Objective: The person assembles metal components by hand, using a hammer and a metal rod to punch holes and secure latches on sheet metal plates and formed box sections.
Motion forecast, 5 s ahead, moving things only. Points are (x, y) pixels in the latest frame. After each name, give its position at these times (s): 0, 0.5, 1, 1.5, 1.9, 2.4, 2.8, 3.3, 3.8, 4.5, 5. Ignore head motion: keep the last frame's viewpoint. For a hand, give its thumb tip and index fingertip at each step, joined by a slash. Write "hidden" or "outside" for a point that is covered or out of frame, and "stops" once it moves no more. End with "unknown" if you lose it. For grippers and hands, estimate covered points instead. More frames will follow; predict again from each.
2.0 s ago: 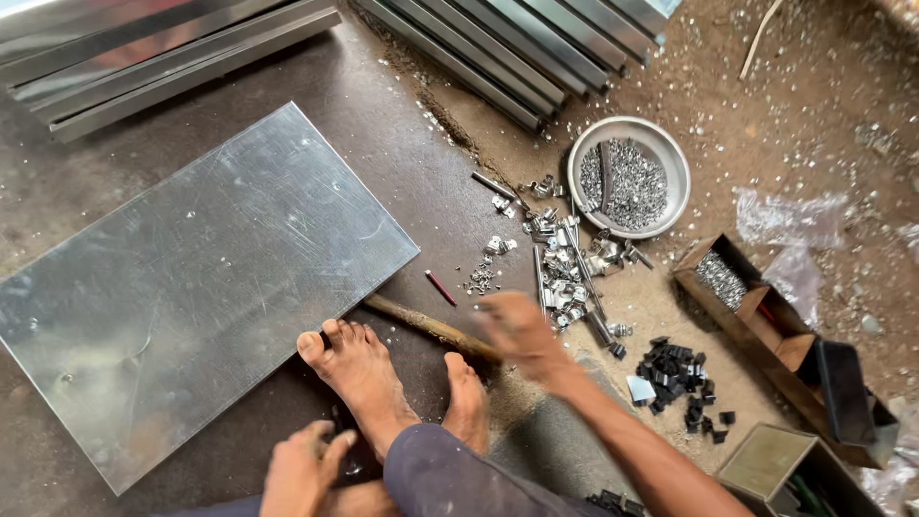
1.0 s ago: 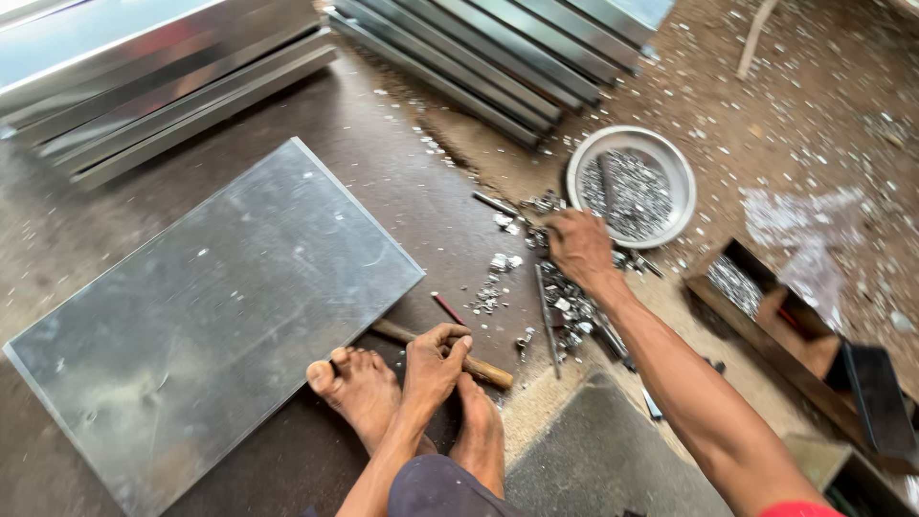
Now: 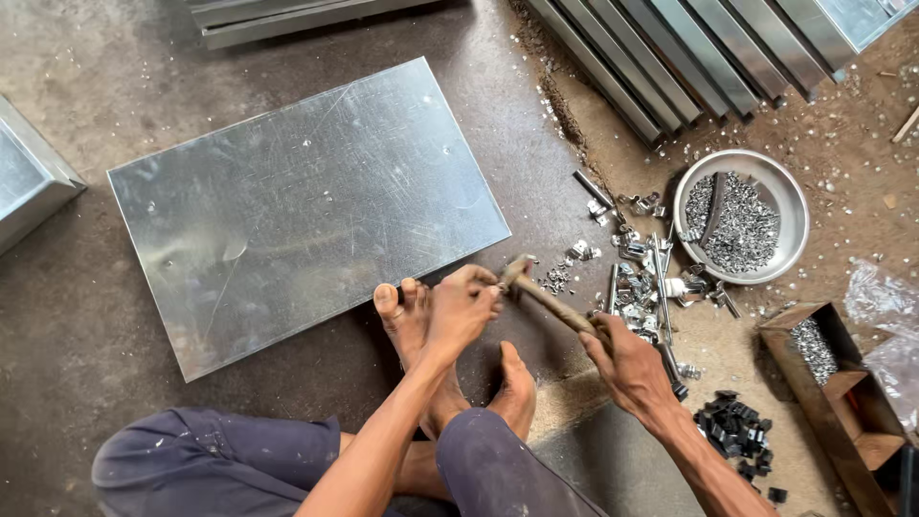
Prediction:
wooden-handled hammer: (563, 312) (555, 336) (560, 346) (570, 377) stops
latch bolt rod with hasp: hidden hidden hidden (653, 280) (653, 280) (653, 280) (659, 298) (452, 234) (493, 213) (490, 209) (455, 226)
small metal guide bracket: hidden hidden hidden hidden hidden hidden (270, 261) (264, 243) (230, 212) stops
small metal guide bracket: hidden hidden hidden hidden hidden hidden (303, 253) (349, 255) (319, 264) (449, 269) (405, 290)
left hand: (491, 287)/(493, 280) (501, 289)/(495, 294) (502, 289)/(503, 274) (504, 287)/(507, 286) (510, 287)/(510, 297) (510, 301)/(510, 296) (318, 255)/(302, 226) (367, 265)/(361, 244) (312, 261)/(317, 253) (436, 266)/(440, 256) (396, 276)/(397, 270)
right hand: (585, 343)/(594, 326) (570, 386)/(570, 359) (568, 386)/(578, 359) (595, 312)/(589, 284) (575, 260)/(574, 261) (672, 306)/(676, 283) (682, 314)/(690, 294) (515, 241)/(513, 250) (532, 249)/(514, 265) (533, 269)/(518, 277) (508, 283)/(496, 288)

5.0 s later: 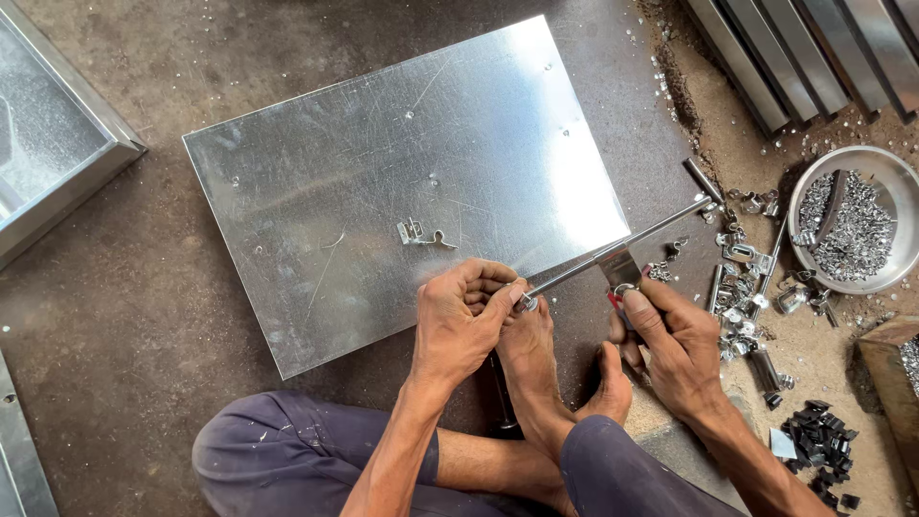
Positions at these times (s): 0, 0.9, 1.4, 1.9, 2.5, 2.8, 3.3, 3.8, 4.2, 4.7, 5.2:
latch bolt rod with hasp: (615, 253) (487, 362) hidden hidden (505, 227) (466, 251) (464, 241) (470, 248) (476, 261) (476, 246) (474, 246)
short red pencil: (636, 284) (636, 284) (636, 284) (636, 284) (636, 284) (636, 284) hidden hidden hidden (639, 261) (676, 263)
small metal guide bracket: (438, 240) (438, 240) (438, 240) (438, 240) (438, 240) (438, 240) (438, 240) (438, 240) (438, 240) (478, 262) (457, 271)
small metal guide bracket: (526, 302) (462, 273) hidden hidden (489, 212) (458, 240) (465, 221) (468, 227) (464, 203) (454, 192) (457, 190)
left hand: (518, 287)/(515, 277) (444, 290)/(449, 284) unknown
right hand: (634, 302)/(612, 301) (537, 334)/(534, 350) unknown

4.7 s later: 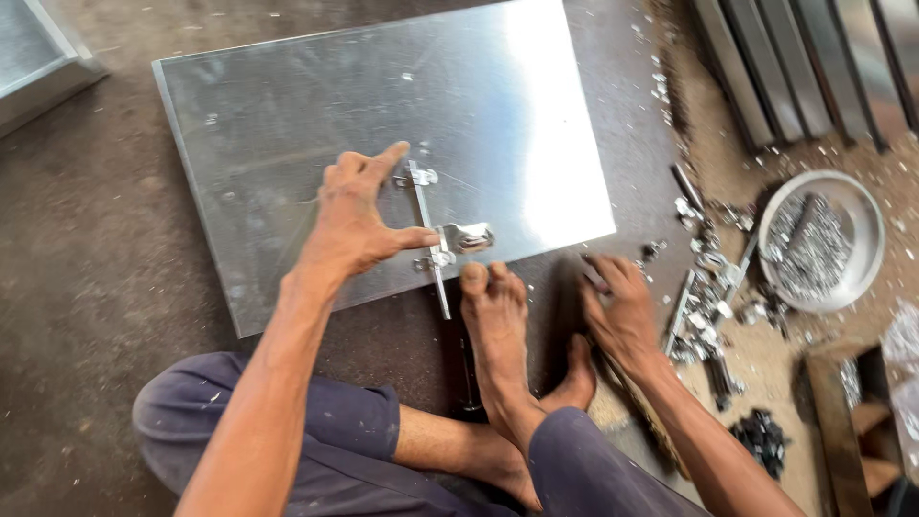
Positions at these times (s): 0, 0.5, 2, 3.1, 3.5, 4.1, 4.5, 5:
latch bolt rod with hasp: (434, 238) (436, 237) (430, 231) (434, 236) (438, 255) (435, 237) (410, 246) (429, 246)
short red pencil: (592, 273) (623, 280) (435, 269) (432, 178) (419, 182) (512, 236) (490, 225) (492, 244)
small metal latch staple: (367, 220) (367, 220) (367, 220) (367, 220) (367, 220) (367, 220) (367, 220) (468, 232)
small metal guide bracket: (435, 261) (435, 260) (418, 267) (428, 265) (427, 264) (432, 259) (413, 265) hidden
left hand: (436, 248)/(400, 153) (438, 252)/(411, 159) (437, 254)/(412, 161) (442, 254)/(412, 163) (441, 253)/(413, 165) (439, 238)/(399, 175) (367, 230)/(370, 225) (462, 253)/(459, 229)
right hand: (585, 285)/(587, 262) (626, 291)/(622, 274) (441, 282)/(427, 261) (426, 181)/(420, 174) (416, 193)/(407, 178) (520, 230)/(506, 232) (484, 238)/(478, 228) (486, 255)/(482, 238)

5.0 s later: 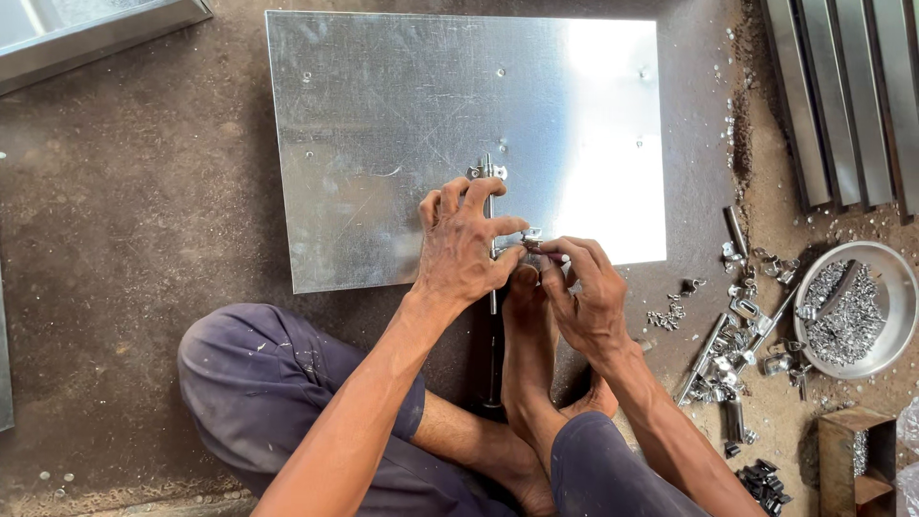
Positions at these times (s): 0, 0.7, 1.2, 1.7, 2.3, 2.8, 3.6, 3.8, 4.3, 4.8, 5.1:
flat sheet metal panel: (471, 149) (471, 149) (471, 149) (471, 149) (483, 155) (496, 168) stops
wooden-handled hammer: (637, 433) (637, 433) (637, 433) (637, 433) (637, 433) (637, 433) (658, 402) (673, 401) (614, 359) (668, 384) (628, 363)
latch bolt rod with hasp: (492, 247) (492, 247) (474, 280) (456, 310) (490, 334) stops
short red pencil: (550, 254) (550, 245) (568, 310) (577, 315) stops
flat-headed steel punch: (492, 373) (492, 373) (492, 373) (492, 373) (492, 373) (497, 332) (504, 262) (505, 260) (511, 255) (527, 250) (529, 253)
left hand: (520, 258)/(521, 233) (520, 259)/(517, 236) (499, 227)/(496, 171) (451, 307)/(443, 281) (408, 262)/(425, 266) (451, 343)/(460, 340) (505, 265)/(508, 248) (500, 265)/(505, 250) (506, 253)/(513, 243) (515, 259)/(522, 244) (517, 253)/(523, 232)
right hand: (545, 264)/(546, 246) (547, 248)/(547, 235) (582, 301)/(593, 289) (599, 300)/(613, 283) (646, 250)/(637, 258) (646, 282)/(635, 281) (652, 453)/(657, 417) (659, 431)/(657, 383) (620, 401)/(616, 365) (644, 413)/(643, 375) (622, 406)/(623, 371)

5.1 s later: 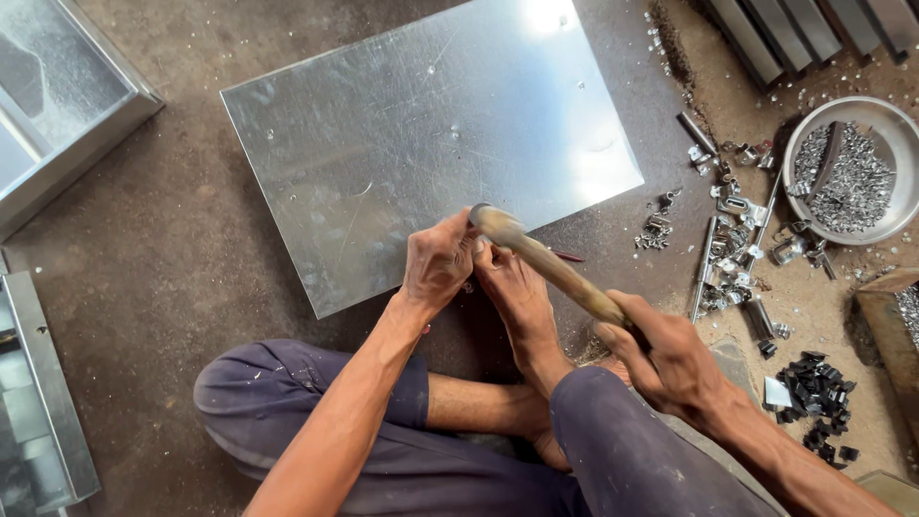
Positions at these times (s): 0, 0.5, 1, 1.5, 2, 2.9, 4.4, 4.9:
flat sheet metal panel: (435, 148) (435, 148) (435, 148) (435, 148) (427, 146) (389, 163) stops
wooden-handled hammer: (572, 283) (683, 233) (630, 247) (644, 237) (668, 93) (428, 226) (495, 162) (620, 332)
flat-headed steel punch: (478, 218) (495, 190) (487, 193) (495, 197) (267, 230) (389, 171) (436, 154) (438, 338)
left hand: (474, 222)/(472, 202) (504, 198)/(499, 188) (504, 203)/(500, 192) (505, 209)/(504, 195) (277, 223)/(269, 220) (406, 177)/(404, 169) (446, 169)/(444, 161) (444, 361)/(431, 337)
right hand: (608, 329)/(605, 297) (653, 312)/(648, 279) (624, 318)/(618, 293) (628, 319)/(621, 295) (610, 189)/(641, 191) (527, 281)/(527, 244) (570, 263)/(571, 230) (665, 367)/(674, 337)

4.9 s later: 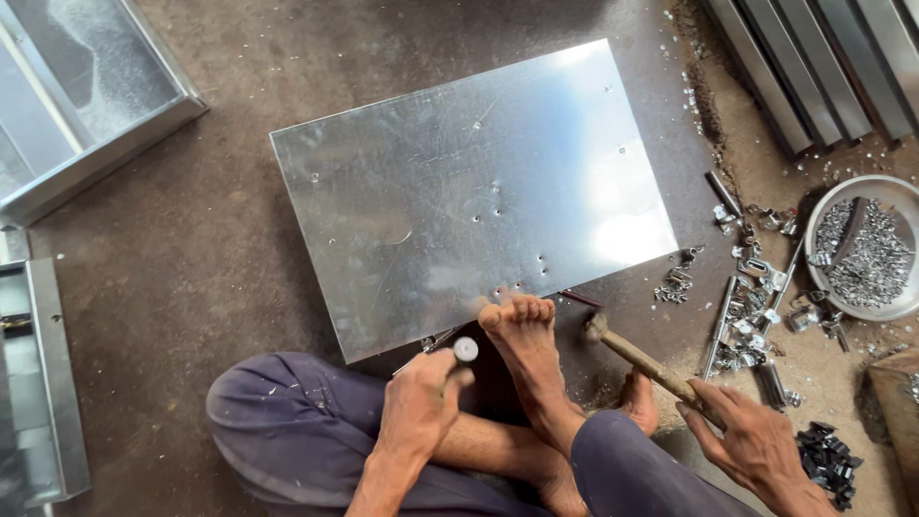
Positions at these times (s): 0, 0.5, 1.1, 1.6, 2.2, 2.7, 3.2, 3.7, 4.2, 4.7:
flat sheet metal panel: (477, 198) (477, 198) (477, 198) (477, 198) (477, 198) (477, 198) (477, 198) (477, 198) (477, 198) (437, 166)
wooden-handled hammer: (658, 373) (684, 389) stops
flat-headed steel punch: (462, 355) (501, 402) stops
small metal latch staple: hidden hidden hidden (357, 366) (537, 316) (556, 310) (547, 321) (544, 331) (497, 241) (489, 239)
left hand: (469, 379)/(457, 353) (442, 349)/(407, 297) (441, 365)/(438, 335) (364, 382)/(350, 358) (534, 337)/(535, 316) (558, 340)/(556, 317) (545, 344)/(544, 326) (530, 345)/(535, 329) (482, 244)/(477, 234) (351, 302)/(343, 271)
right hand: (683, 411)/(694, 382) (624, 304)/(619, 281) (683, 279)/(691, 274) (678, 329)/(675, 310) (656, 312)/(661, 313) (573, 334)/(566, 331) (577, 339)/(573, 325) (558, 331)/(550, 318) (516, 237)/(517, 225) (483, 263)/(484, 227)

